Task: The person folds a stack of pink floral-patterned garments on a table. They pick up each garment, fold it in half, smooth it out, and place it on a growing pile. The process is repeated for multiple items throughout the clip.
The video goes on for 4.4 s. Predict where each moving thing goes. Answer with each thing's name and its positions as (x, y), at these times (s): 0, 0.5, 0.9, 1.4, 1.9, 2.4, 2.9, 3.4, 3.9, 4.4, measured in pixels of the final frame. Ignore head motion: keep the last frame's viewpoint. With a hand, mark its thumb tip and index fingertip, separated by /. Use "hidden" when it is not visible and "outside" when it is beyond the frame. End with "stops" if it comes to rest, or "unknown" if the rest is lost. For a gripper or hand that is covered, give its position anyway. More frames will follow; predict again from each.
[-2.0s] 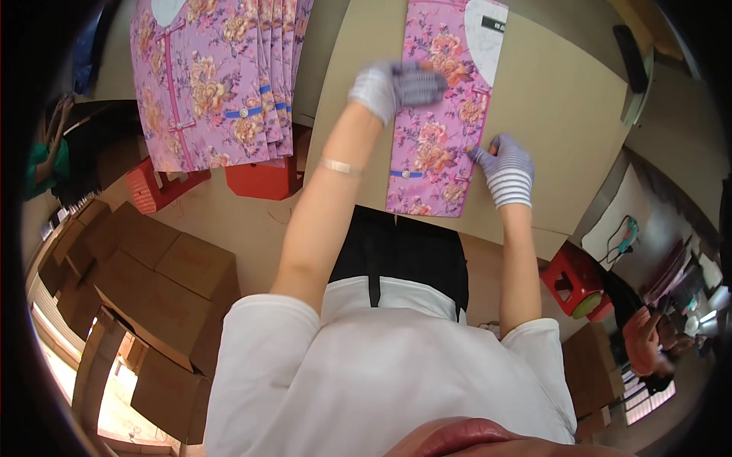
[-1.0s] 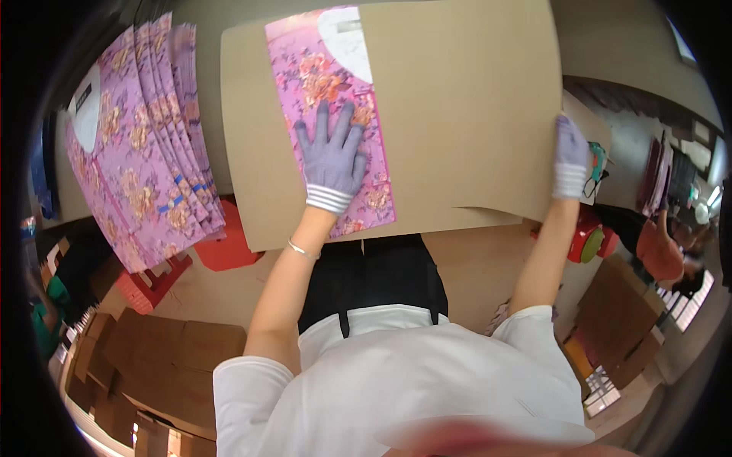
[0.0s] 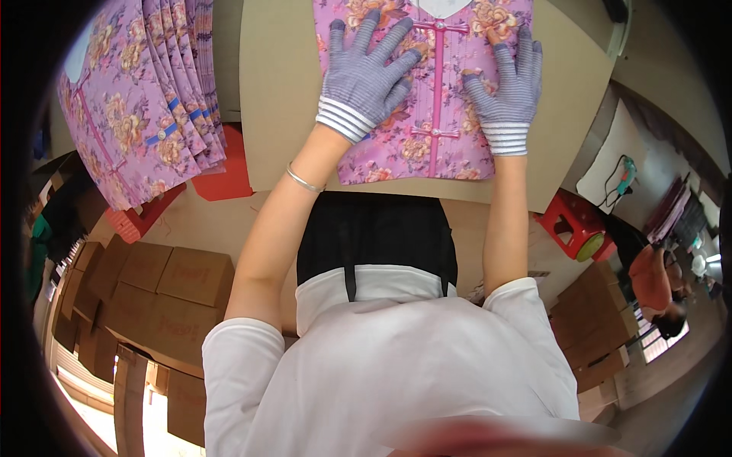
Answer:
pink floral paper garment with brown backing: (423, 74) (425, 72) (426, 82) (423, 92) (426, 83) (425, 47) (427, 47) (426, 50) (429, 55) (437, 55)
right hand: (466, 71)/(488, 32) (465, 50)/(479, 20) (466, 45)/(480, 12) (464, 47)/(481, 18) (466, 47)/(485, 18) (448, 28)/outside (449, 26)/outside (449, 23)/outside (449, 117)/(450, 77) outside

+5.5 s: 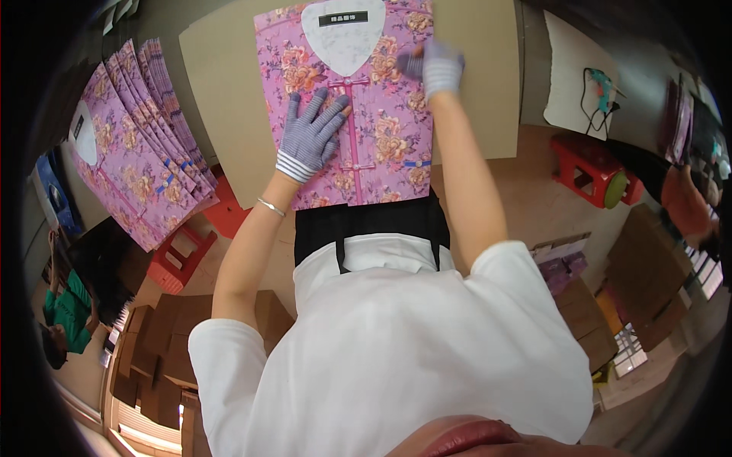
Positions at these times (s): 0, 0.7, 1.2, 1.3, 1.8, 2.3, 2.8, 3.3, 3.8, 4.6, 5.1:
pink floral paper garment with brown backing: (349, 101) (357, 94) (135, 143) (139, 141) (129, 174) stops
pink floral paper garment with brown backing: (231, 103) (231, 103) (231, 103) (231, 103) (355, 67) (391, 69) (352, 86) (347, 81) (356, 75) (355, 102) (354, 108)
left hand: (333, 135)/(347, 107) (296, 133)/(272, 119) (128, 222)/(116, 219) (123, 215)/(114, 213) (310, 134)/(299, 108) (206, 109)/(198, 105) (258, 99)/(241, 75) (227, 69)/(225, 51) (275, 65)/(256, 46) (353, 102)/(335, 64) (343, 131)/(335, 98)
right hand: (417, 52)/(414, 56) (465, 108)/(466, 109) (273, 148)/(264, 120) (325, 111)/(322, 88) (500, 63)/(522, 57) (591, 105)/(589, 99) (473, 54)/(475, 37) (483, 30)/(477, 19) (490, 32)/(489, 15) (367, 125)/(371, 108) (368, 123)/(375, 110)

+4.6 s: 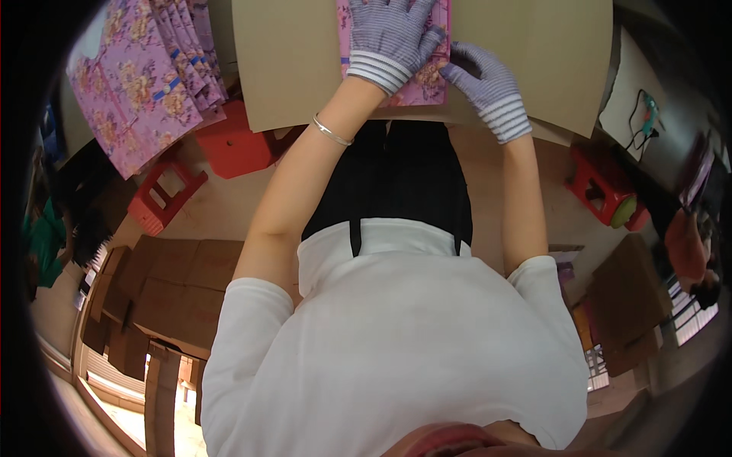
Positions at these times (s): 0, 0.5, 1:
left hand: (433, 35)/outside (410, 64)/(414, 25) (409, 63)/(417, 21)

